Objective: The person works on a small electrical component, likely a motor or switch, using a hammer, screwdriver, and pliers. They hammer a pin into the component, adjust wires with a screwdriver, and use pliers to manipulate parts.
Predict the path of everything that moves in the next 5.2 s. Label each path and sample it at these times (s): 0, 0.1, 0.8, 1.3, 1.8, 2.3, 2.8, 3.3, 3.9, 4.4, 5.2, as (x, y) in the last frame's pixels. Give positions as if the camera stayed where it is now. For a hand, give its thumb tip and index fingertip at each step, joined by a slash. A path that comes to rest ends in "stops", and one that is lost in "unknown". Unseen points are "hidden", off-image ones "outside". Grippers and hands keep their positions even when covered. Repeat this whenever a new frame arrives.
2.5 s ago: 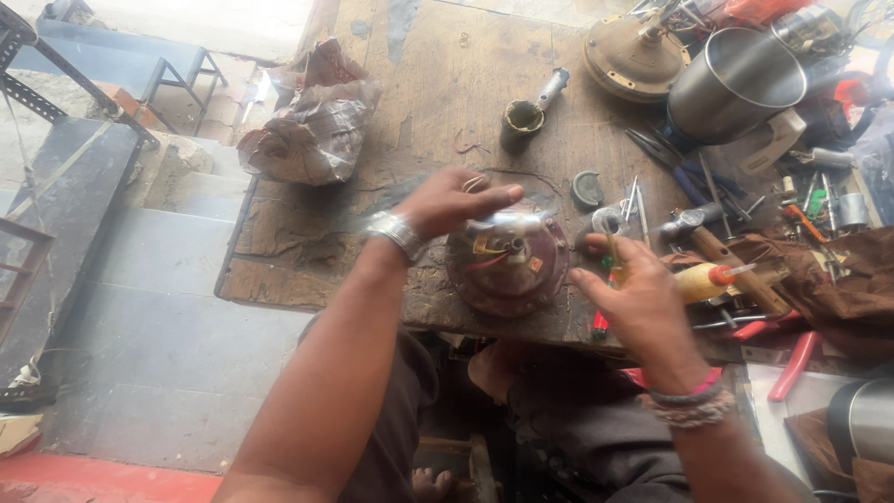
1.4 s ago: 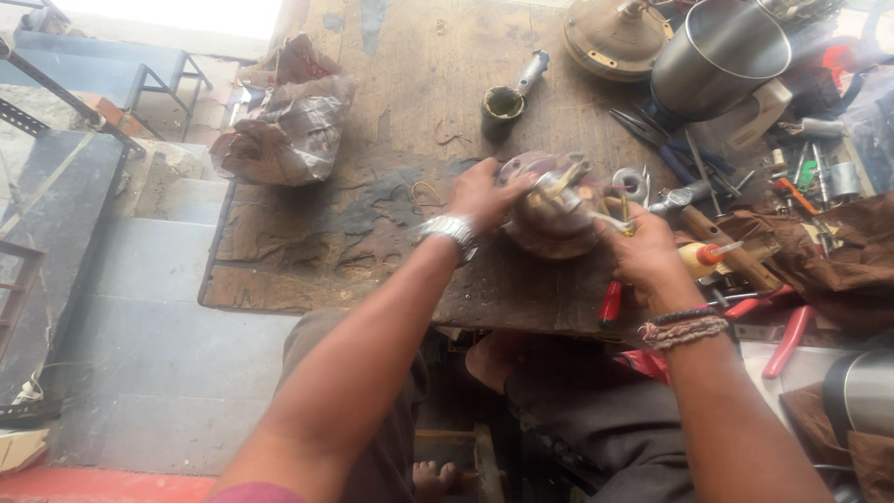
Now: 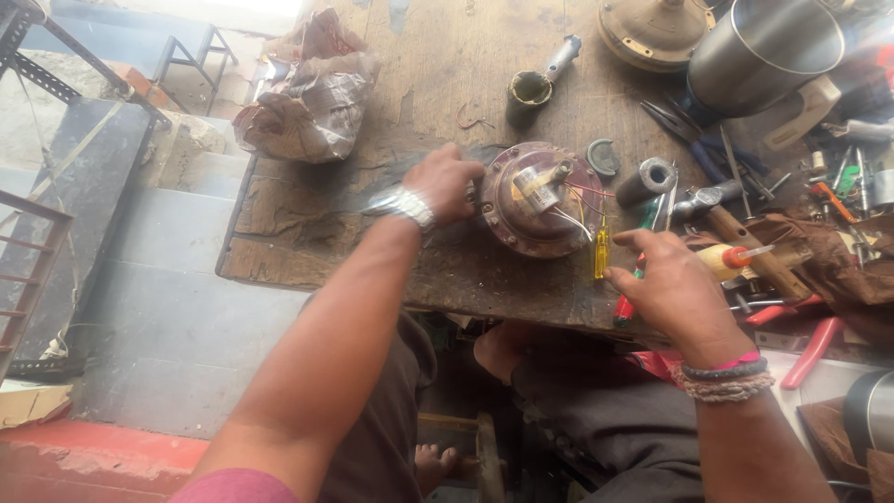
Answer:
curved scrap of thin wire: hidden hidden (570, 210) (597, 165) (622, 122) (622, 122) (618, 125) (476, 117) hidden hidden (470, 157)
left hand: (466, 205)/(476, 185) (462, 196)/(473, 187) (541, 204)/(542, 191) (506, 148)/(497, 147) (466, 157)/(464, 152) (549, 207)/(547, 179) (546, 215)/(549, 163) (538, 215)/(546, 161) (507, 202)/(520, 189) (537, 252)/(554, 221) (540, 233)/(545, 224)
right hand: (612, 271)/(626, 234) (612, 272)/(625, 236) (572, 260)/(584, 210) (658, 158)/(700, 108) (653, 222)/(656, 208) (589, 215)/(589, 196) (626, 145)/(629, 136) (502, 109)/(476, 101) (578, 250)/(580, 232) (546, 236)/(547, 226) (564, 233)/(564, 213)

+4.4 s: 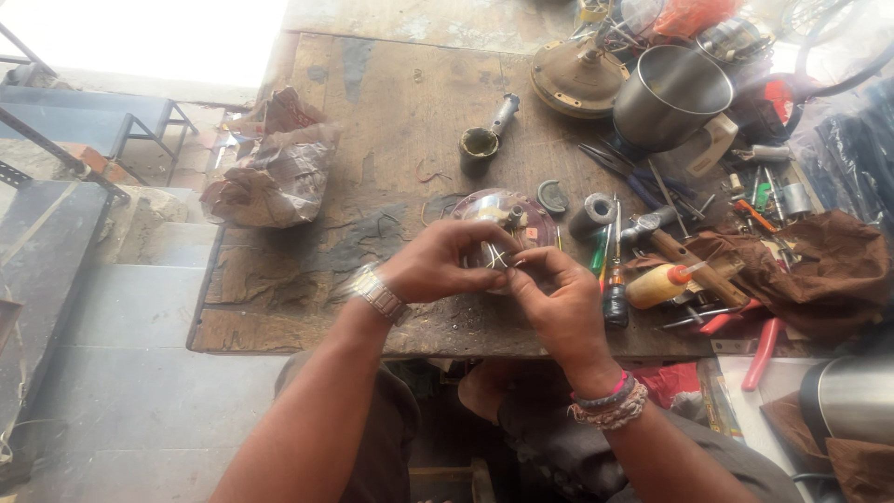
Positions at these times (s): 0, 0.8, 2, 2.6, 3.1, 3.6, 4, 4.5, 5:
left hand: (504, 285)/(516, 255) (504, 267)/(507, 258) (502, 268)/(501, 260) (493, 274)/(500, 263) (495, 280)/(504, 270) (500, 282)/(511, 273) stops
right hand: (510, 269)/(510, 260) (525, 265)/(523, 247) (557, 261)/(556, 253) (521, 287)/(524, 274) (521, 287)/(521, 266) (525, 275)/(518, 280) (539, 282)/(545, 271) (529, 278)/(520, 280) (526, 286)/(530, 274)

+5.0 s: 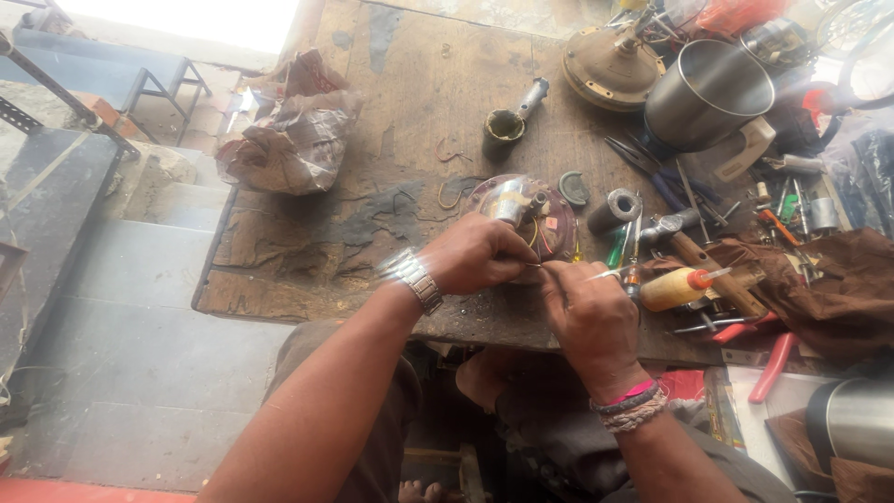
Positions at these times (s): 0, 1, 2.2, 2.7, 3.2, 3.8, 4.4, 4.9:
left hand: (522, 272)/(533, 260) (523, 272)/(533, 260) (503, 246)/(509, 234) (488, 278)/(493, 263) (500, 284)/(510, 273) (524, 279)/(528, 269) (526, 275)/(533, 265) (536, 273)/(540, 261)
right hand: (544, 276)/(549, 264) (553, 275)/(562, 273) (530, 289)/(535, 289) (522, 255)/(518, 254) (549, 249)/(544, 247) (544, 276)/(539, 269) (543, 275)/(540, 265) (549, 270)/(543, 266)

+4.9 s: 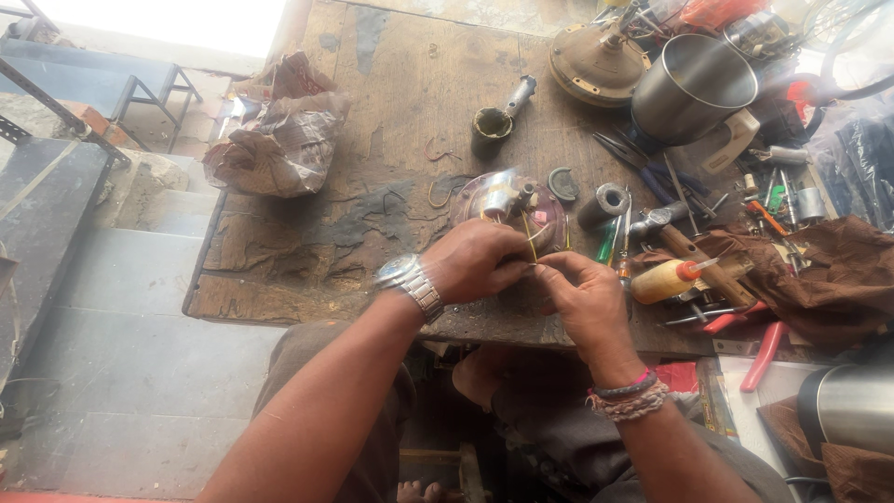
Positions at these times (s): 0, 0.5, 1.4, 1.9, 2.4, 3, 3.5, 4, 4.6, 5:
right hand: (539, 267)/(533, 263) (536, 267)/(532, 264) (539, 262)/(542, 264) (537, 270)/(540, 268) (542, 266)/(536, 265) (545, 259)/(534, 262) (539, 267)/(543, 253) (536, 275)/(553, 248) (541, 274)/(548, 259) (540, 261)/(539, 262)

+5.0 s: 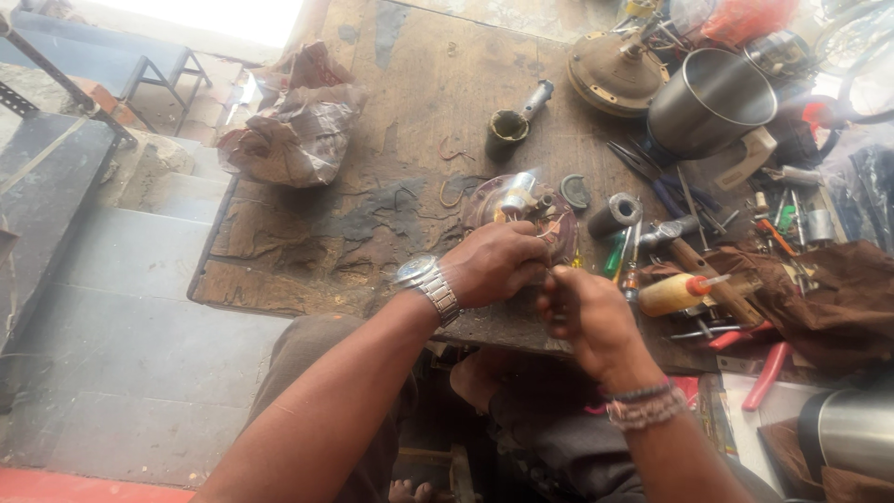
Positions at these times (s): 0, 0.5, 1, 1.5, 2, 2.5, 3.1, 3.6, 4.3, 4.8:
left hand: (542, 271)/(544, 264) (541, 273)/(542, 266) (543, 271)/(540, 263) (540, 268)/(541, 260) (541, 269)/(546, 261) (541, 269)/(541, 263) (500, 179)/(494, 185) (544, 244)/(537, 234) (540, 262)/(540, 254) (542, 265)/(542, 253)
right hand: (557, 268)/(555, 269) (549, 264)/(537, 276) (551, 272)/(558, 262) (556, 280)/(560, 265) (561, 282)/(568, 255) (555, 276)/(556, 267) (569, 271)/(577, 264) (548, 240)/(558, 230) (570, 253)/(566, 249) (565, 240)/(567, 263)

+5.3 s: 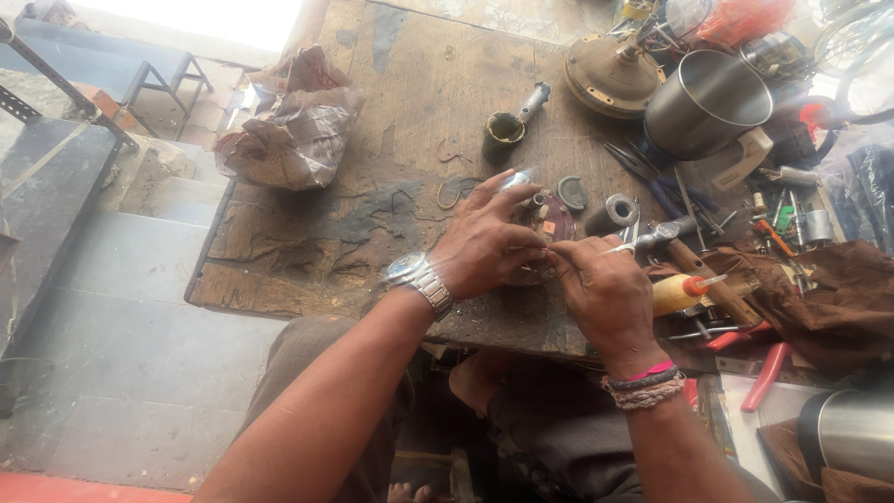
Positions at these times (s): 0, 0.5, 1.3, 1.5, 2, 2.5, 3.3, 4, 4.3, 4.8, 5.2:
small yellow screwdriver: (574, 277) (574, 277) (574, 277) (574, 277) (574, 277) (574, 277) (574, 277) (574, 277) (574, 277) (579, 259) (619, 253)
left hand: (539, 264)/(540, 249) (538, 258)/(529, 256) (538, 258)/(522, 254) (535, 256)/(529, 252) (538, 257)/(531, 250) (536, 256)/(528, 249) (533, 254)/(525, 248) (536, 258)/(529, 243) (531, 252)/(523, 242) (521, 240)/(514, 232) (525, 235)/(509, 227)
right hand: (548, 253)/(552, 242) (551, 245)/(538, 271) (544, 258)/(552, 256) (554, 253)/(560, 245) (549, 254)/(552, 242) (550, 254)/(552, 241) (552, 256)/(544, 238) (550, 252)/(552, 247) (647, 232)/(652, 221) (571, 277)/(591, 251) (621, 231)/(633, 208)

